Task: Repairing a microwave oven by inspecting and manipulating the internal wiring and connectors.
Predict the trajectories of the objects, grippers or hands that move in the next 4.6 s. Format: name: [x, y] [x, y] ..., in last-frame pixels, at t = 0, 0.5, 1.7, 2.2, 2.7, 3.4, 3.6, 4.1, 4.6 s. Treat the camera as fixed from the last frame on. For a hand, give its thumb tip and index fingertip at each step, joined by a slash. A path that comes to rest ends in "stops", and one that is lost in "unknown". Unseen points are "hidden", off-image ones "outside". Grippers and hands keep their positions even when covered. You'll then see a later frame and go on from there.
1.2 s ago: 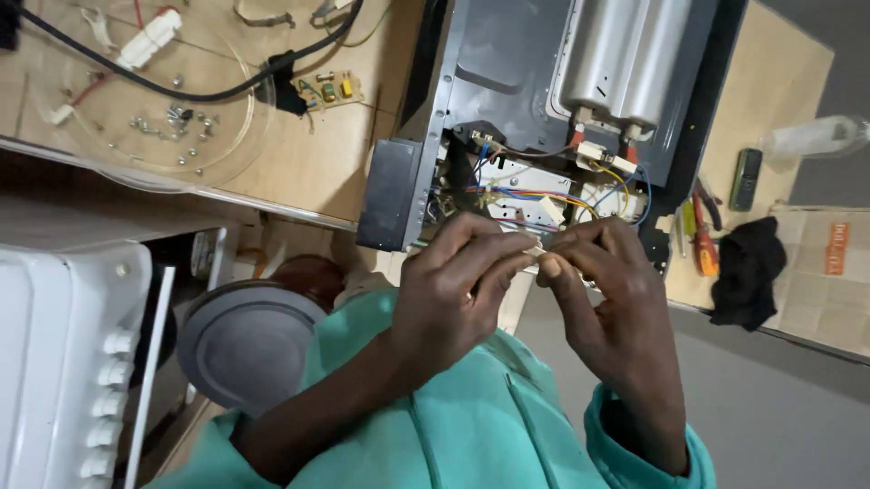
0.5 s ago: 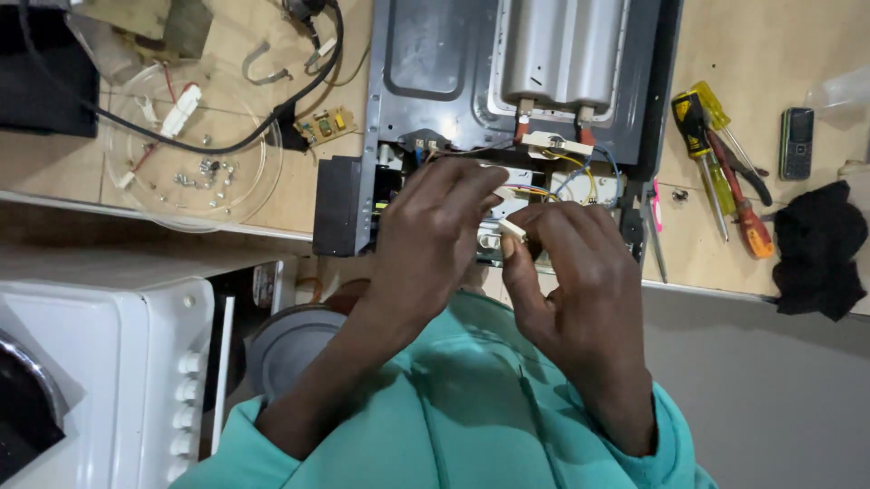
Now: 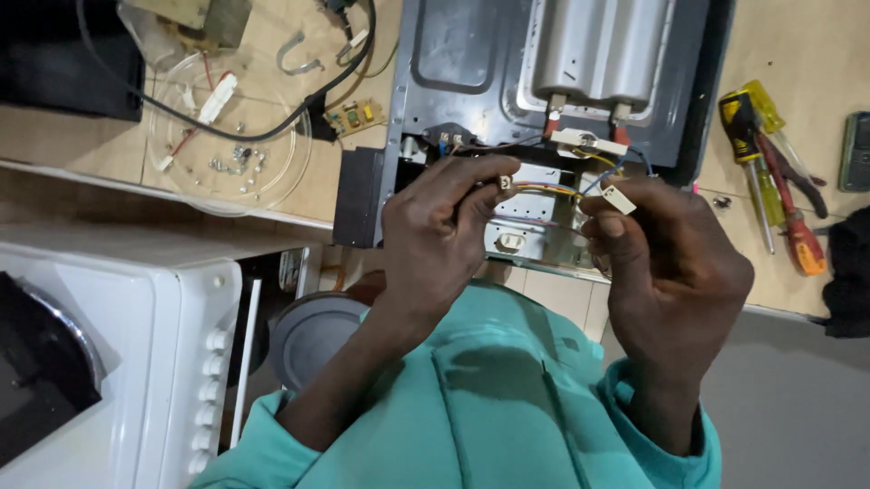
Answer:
single white connector on dark wire: [618, 200] [586, 220] [644, 90] stops
double white connector on red and blue wires: hidden hidden [622, 290] [604, 335] [624, 318] [562, 300] [548, 273] [551, 244] [674, 317]
left hand: [488, 185]/[513, 165] [495, 187]/[518, 169] [498, 207]/[507, 179] [560, 298]/[590, 289] [593, 296]/[616, 290] [544, 305]/[542, 306] [525, 281]/[527, 293] [492, 262]/[499, 259] [508, 303]/[513, 294]
right hand: [610, 211]/[619, 186] [570, 223]/[549, 212] [606, 295]/[608, 287] [598, 338]/[599, 304] [638, 332]/[609, 300] [561, 308]/[577, 289] [535, 312]/[559, 264] [552, 243]/[563, 245] [642, 333]/[680, 286]

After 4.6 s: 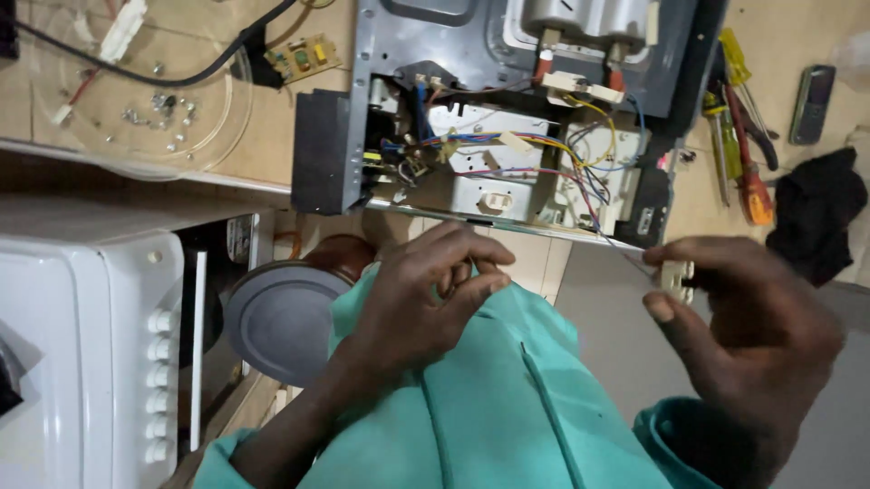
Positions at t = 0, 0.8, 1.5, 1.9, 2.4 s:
double white connector on red and blue wires: [676, 278] [567, 318] [585, 288] [572, 256] hidden
left hand: [504, 273]/[508, 262] [557, 278]/[556, 259] [600, 296]/[617, 271] [559, 227]/[574, 222] [627, 227]/[606, 222]
right hand: [642, 297]/[683, 246] [536, 293]/[548, 290] [594, 306]/[598, 288] [569, 278]/[581, 259] [580, 251]/[577, 237]

